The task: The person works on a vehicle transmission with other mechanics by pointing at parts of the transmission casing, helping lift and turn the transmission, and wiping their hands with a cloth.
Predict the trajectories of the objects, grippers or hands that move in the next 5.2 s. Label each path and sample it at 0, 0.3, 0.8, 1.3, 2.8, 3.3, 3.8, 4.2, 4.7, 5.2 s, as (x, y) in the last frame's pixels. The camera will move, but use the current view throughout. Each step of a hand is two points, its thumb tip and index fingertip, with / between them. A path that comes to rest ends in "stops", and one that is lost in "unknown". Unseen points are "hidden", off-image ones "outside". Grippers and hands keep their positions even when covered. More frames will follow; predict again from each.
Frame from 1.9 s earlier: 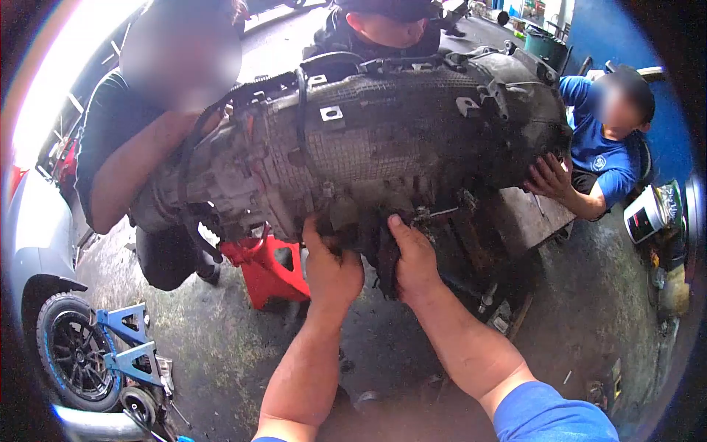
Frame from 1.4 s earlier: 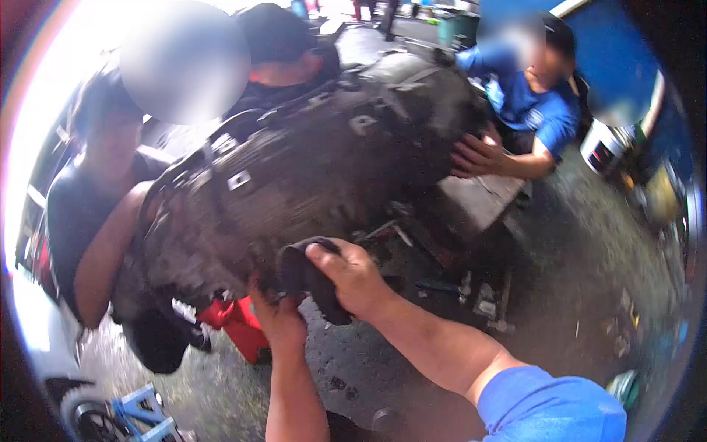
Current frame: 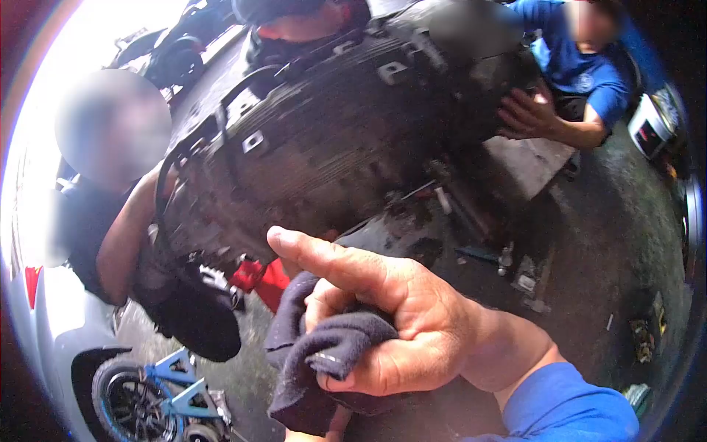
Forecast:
dark cloth rag: (318, 354) (300, 368) (274, 287) (323, 279) (327, 263) (336, 262) (289, 263) (279, 276) (313, 289) (310, 277)
left hand: (329, 259)/(337, 241) (279, 270)/(287, 248) (273, 271)/(288, 236) (301, 264)/(297, 220) (252, 307)/(288, 255) (317, 289)/(340, 239) (316, 311)/(252, 266) (250, 359)/(275, 249) (287, 294)/(320, 257) (337, 342)/(315, 246)
right hand: (332, 385)/(280, 240) (321, 400)/(250, 269) (303, 333)/(274, 248) (303, 269)/(302, 252) (289, 370)/(263, 263) (420, 338)/(357, 174) (353, 385)/(251, 295) (284, 319)/(281, 231) (300, 309)/(288, 277) (342, 291)/(301, 215)

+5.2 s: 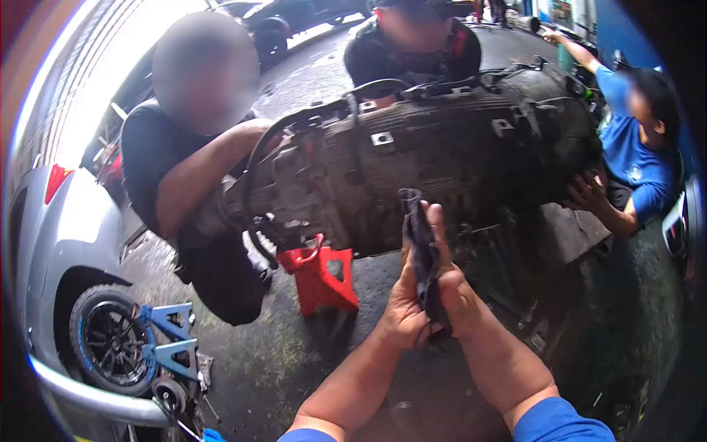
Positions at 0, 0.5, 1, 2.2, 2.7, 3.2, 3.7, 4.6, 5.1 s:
dark cloth rag: (423, 263) (429, 275) (406, 253) (403, 287) (405, 270) (410, 251) (412, 257) (390, 264) (376, 245)
left hand: (430, 322)/(424, 242) (432, 310)/(423, 240) (389, 256)/(408, 232) (414, 332)/(419, 263) (392, 279)/(395, 227) (400, 278)/(396, 220) (388, 287)/(406, 226) (383, 267)/(383, 236) (359, 252)/(393, 240)
right hand: (460, 276)/(424, 213) (431, 253)/(403, 249) (399, 295)/(388, 271) (406, 309)/(387, 250) (432, 279)/(386, 238) (417, 295)/(391, 232) (397, 336)/(392, 233) (400, 277)/(395, 250) (390, 295)/(382, 273)

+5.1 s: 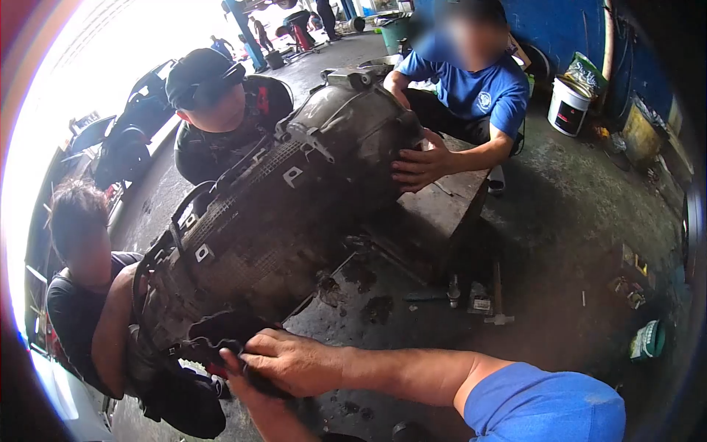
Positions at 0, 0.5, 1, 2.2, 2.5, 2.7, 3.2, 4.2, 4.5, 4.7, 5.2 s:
dark cloth rag: (230, 345) (276, 362) (269, 339) (261, 341) (228, 348) (285, 342) (256, 351) (272, 349) (274, 357) (269, 360) (246, 364)
left hand: (219, 357)/(244, 332) (248, 352)/(267, 329) (287, 342)/(280, 323) (288, 376)/(242, 333) (239, 368)/(213, 338) (301, 387)/(265, 334) (243, 344)/(249, 336) (292, 401)/(290, 345) (239, 392)/(265, 336) (220, 377)/(260, 334) (201, 370)/(238, 330)
right hand: (265, 376)/(246, 364) (265, 386)/(270, 384) (272, 310)/(264, 331) (297, 342)/(254, 327) (259, 386)/(241, 355) (270, 350)/(255, 333) (279, 377)/(263, 367) (256, 370)/(260, 369) (263, 379)/(248, 349) (266, 383)/(244, 344) (267, 375)/(241, 349)

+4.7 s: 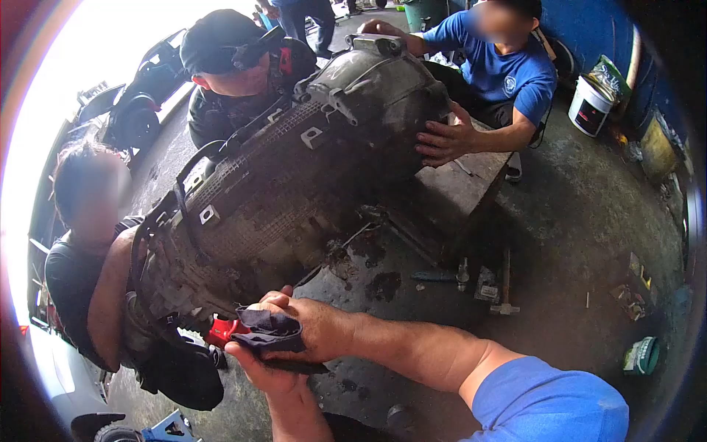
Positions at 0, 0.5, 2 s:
dark cloth rag: (273, 335) (247, 338) (270, 344)
left hand: (218, 351)/(265, 305) (199, 343)/(241, 300) (261, 324)/(276, 303)
right hand: (268, 359)/(247, 315) (269, 351)/(243, 321) (276, 355)/(272, 353)

